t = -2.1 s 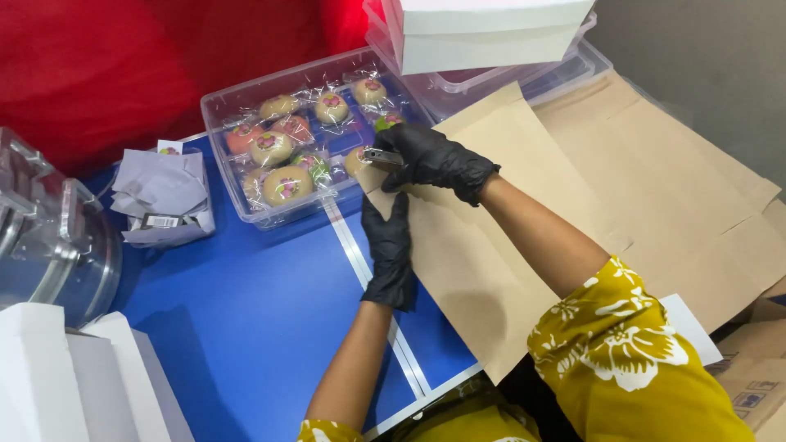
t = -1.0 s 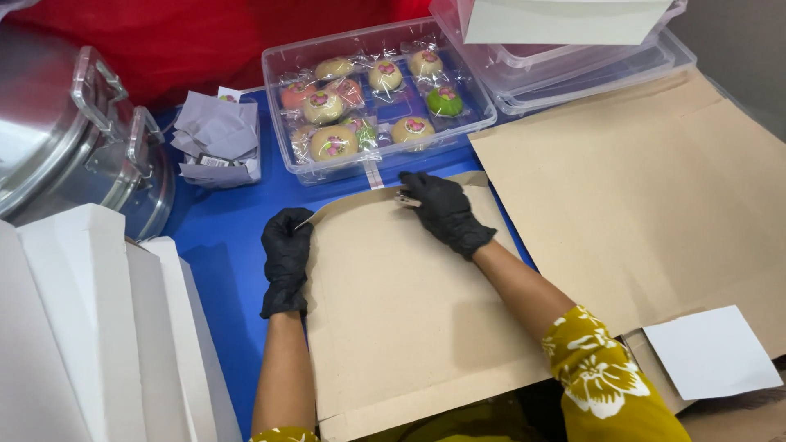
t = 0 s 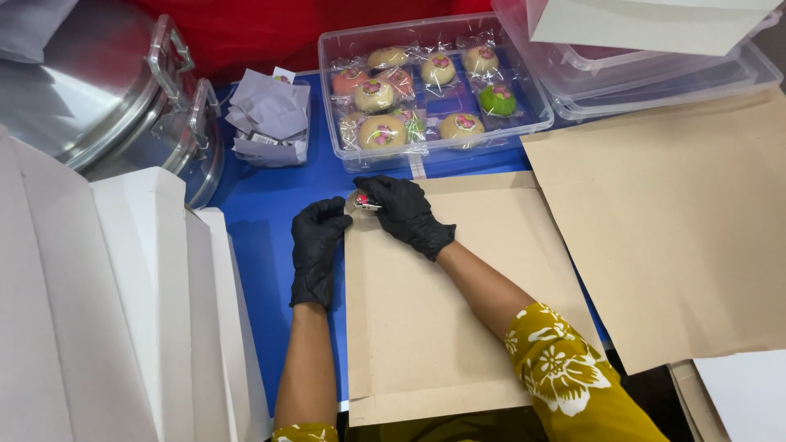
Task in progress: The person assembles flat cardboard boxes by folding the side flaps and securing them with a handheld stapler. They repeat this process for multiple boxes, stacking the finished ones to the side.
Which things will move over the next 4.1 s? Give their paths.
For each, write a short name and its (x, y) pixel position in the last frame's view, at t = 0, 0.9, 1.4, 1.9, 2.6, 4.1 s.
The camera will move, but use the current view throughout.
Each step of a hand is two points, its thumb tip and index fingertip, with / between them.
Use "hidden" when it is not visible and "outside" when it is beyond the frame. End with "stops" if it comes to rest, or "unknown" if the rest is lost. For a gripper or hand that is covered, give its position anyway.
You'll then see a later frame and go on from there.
brown cardboard box blank: (461, 301) (418, 311) (408, 323) (413, 327) (399, 316) (395, 312)
small red and metal stapler: (367, 203) (398, 172) (461, 204) (463, 206) (452, 190) (459, 193)
left hand: (352, 219)/(340, 200) (371, 194)/(376, 165) (428, 210)/(453, 176) (463, 221)/(466, 183) (442, 198)/(440, 177) (442, 198)/(441, 183)
right hand: (376, 206)/(357, 186) (403, 178)/(389, 168) (472, 215)/(455, 197) (466, 215)/(465, 200) (450, 201)/(448, 185) (458, 203)/(453, 181)

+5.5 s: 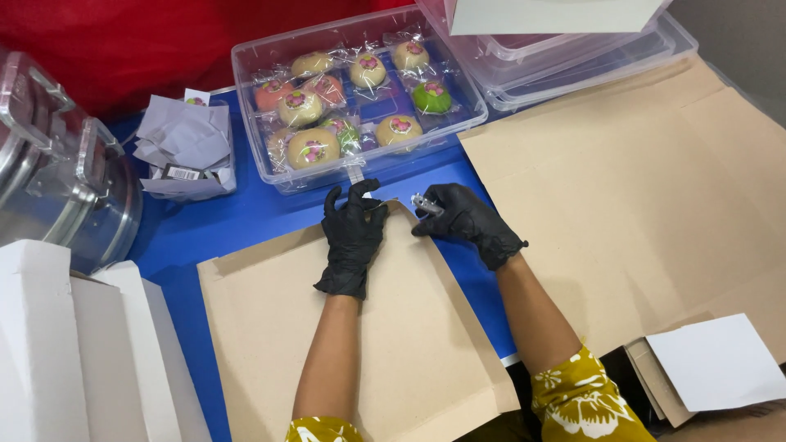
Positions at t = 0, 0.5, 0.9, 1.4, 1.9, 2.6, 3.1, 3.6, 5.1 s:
small red and metal stapler: (426, 205) (426, 254) (437, 292) (407, 194) (457, 191) (405, 182) (397, 187) (397, 185) (407, 182)
left hand: (383, 206)/(377, 186) (380, 206)/(375, 186) (380, 207)/(376, 185) (381, 208)/(376, 182) (382, 207)/(366, 171) (384, 211)/(368, 172) (385, 207)/(371, 173) (402, 214)/(369, 165) (391, 211)/(382, 179)
right hand: (415, 232)/(421, 212) (426, 282)/(423, 245) (430, 317)/(432, 269) (393, 214)/(397, 191) (460, 156)/(437, 163) (384, 203)/(381, 177) (382, 205)/(385, 200) (384, 202)/(380, 191) (388, 201)/(394, 198)

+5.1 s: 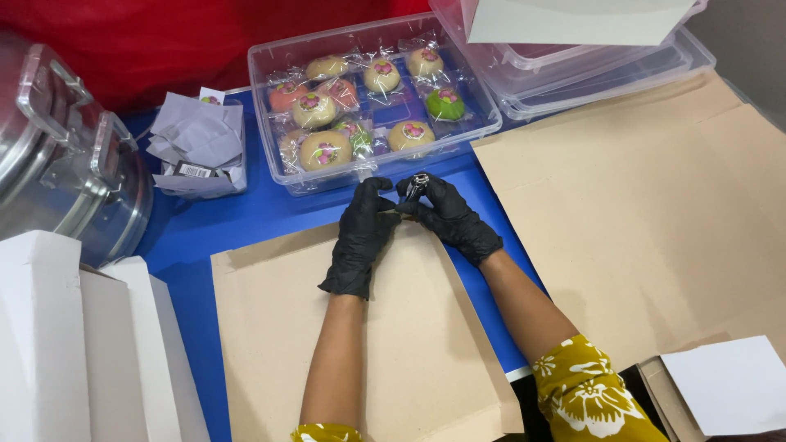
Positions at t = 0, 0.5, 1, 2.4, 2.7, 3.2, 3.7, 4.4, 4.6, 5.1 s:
brown cardboard box blank: (366, 346) (370, 345) (376, 361) (419, 364) (426, 370) (431, 366) (426, 378) (411, 347) (408, 339) (400, 330)
small red and metal stapler: (416, 187) (480, 155) (481, 159) (408, 215) (404, 220) (344, 215) (336, 253) (301, 235) (289, 239) (369, 179)
left hand: (399, 216)/(391, 182) (400, 220)/(403, 178) (424, 224)/(427, 184) (306, 243)/(294, 230) (331, 250)/(322, 234) (348, 226)/(346, 221) (331, 232)/(327, 227) (295, 228)/(287, 219) (295, 235)/(287, 223) (337, 254)/(325, 233)
right hand: (397, 205)/(403, 201) (471, 145)/(460, 139) (453, 173)/(458, 170) (404, 234)/(405, 221) (404, 239)/(402, 223) (340, 236)/(340, 209) (340, 243)/(341, 247) (312, 239)/(306, 226) (294, 246)/(281, 227) (377, 194)/(365, 171)

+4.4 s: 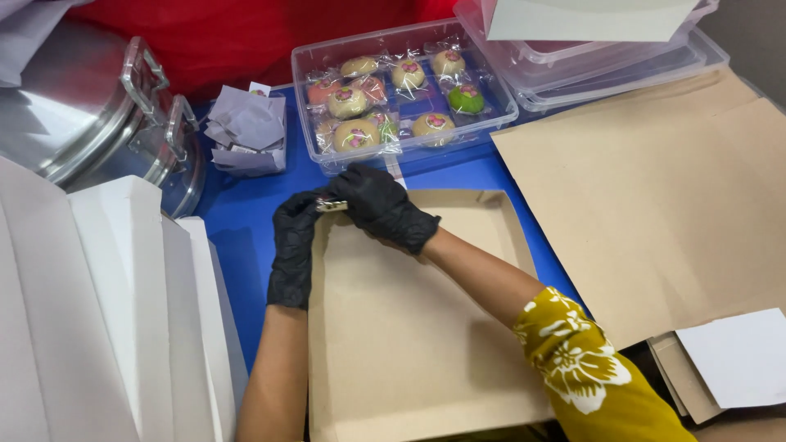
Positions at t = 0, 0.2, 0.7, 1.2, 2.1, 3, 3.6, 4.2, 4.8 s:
brown cardboard box blank: (427, 313) (425, 307) (418, 301) (388, 316) (462, 271) (480, 283) (478, 278) stops
small red and metal stapler: (332, 204) (321, 208) (393, 161) (405, 170) (327, 205) (355, 224) (385, 193) (381, 180) (351, 186)
left hand: (326, 201)/(319, 193) (325, 208)/(318, 198) (362, 226)/(352, 209) (372, 201)/(374, 198) (334, 210)/(329, 207) (348, 213)/(346, 212) (346, 208)/(334, 199) (344, 207)/(331, 205) (346, 211)/(330, 205)
right hand: (341, 208)/(337, 195) (324, 215)/(314, 198) (400, 175)/(390, 154) (409, 193)/(402, 170) (328, 209)/(327, 200) (360, 234)/(357, 216) (387, 165)/(372, 177) (365, 199)/(368, 171) (345, 205)/(339, 190)

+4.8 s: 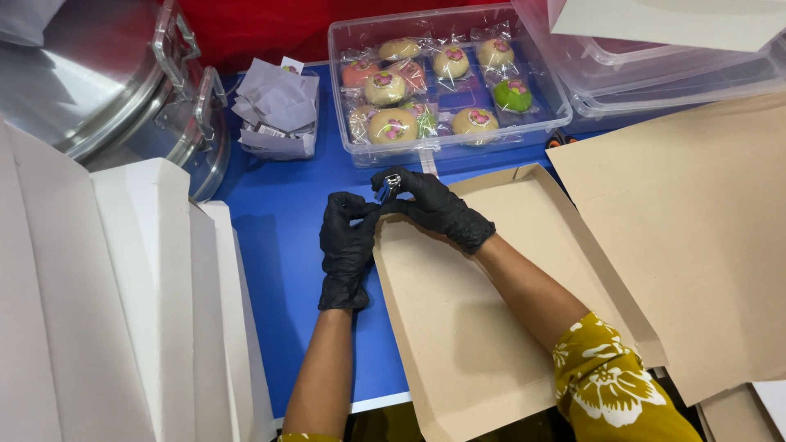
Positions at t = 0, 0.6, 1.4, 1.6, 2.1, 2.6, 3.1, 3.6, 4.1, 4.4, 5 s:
brown cardboard box blank: (510, 297) (514, 298) (512, 299) (514, 300) (514, 300) (513, 299) (514, 299) (511, 299) (510, 300) (508, 299) (456, 311)
small red and metal stapler: (389, 187) (390, 185) (383, 189) (391, 187) (390, 186) (387, 186) (387, 187) (383, 191) (382, 190) (394, 184) (499, 185)
left hand: (378, 210)/(362, 203) (374, 214)/(356, 196) (376, 210)/(350, 192) (372, 211)/(358, 194) (372, 210)/(360, 198) (371, 209)/(361, 200) (393, 208)/(376, 182) (392, 209)/(374, 187) (378, 217)/(364, 191) (370, 219)/(360, 185) (333, 265)/(336, 248)
right hand: (380, 206)/(376, 190) (377, 207)/(380, 196) (371, 209)/(373, 197) (380, 205)/(381, 190) (378, 206)/(381, 193) (376, 205)/(379, 194) (377, 207)/(380, 195) (372, 209)/(374, 198) (373, 210)/(376, 200) (377, 203)/(373, 180) (504, 210)/(503, 183)

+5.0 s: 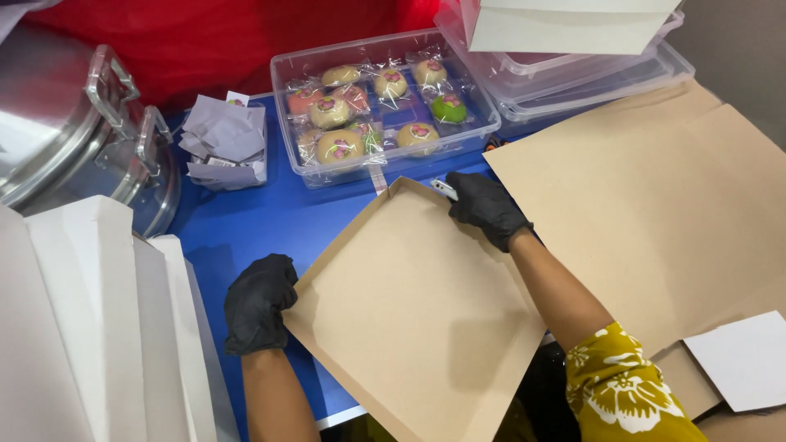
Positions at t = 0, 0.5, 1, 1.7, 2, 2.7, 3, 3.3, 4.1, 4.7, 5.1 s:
brown cardboard box blank: (415, 313) (416, 310) (421, 322) (393, 336) (387, 331) (402, 309) (427, 311) (421, 323) (424, 329) (427, 324) (433, 324)
small red and metal stapler: (443, 189) (451, 145) (394, 217) (461, 188) (461, 207) (411, 146) (398, 175) (411, 210) (340, 225) (325, 227) (335, 228)
left hand: (290, 283)/(291, 267) (295, 310)/(287, 278) (361, 217)/(363, 174) (420, 210)/(420, 198) (426, 205)/(435, 194) (405, 159)/(404, 148) (354, 196)/(352, 187) (323, 222)/(322, 215) (326, 230)/(321, 222) (322, 221)/(318, 219) (327, 226)/(324, 225)
right hand: (451, 213)/(448, 187) (428, 165)/(433, 165) (408, 210)/(400, 195) (452, 211)/(460, 197) (446, 229)/(451, 211) (403, 161)/(409, 142) (407, 192)/(398, 164) (422, 221)/(409, 198) (338, 239)/(337, 218) (333, 237)/(330, 219) (332, 240)/(338, 221)

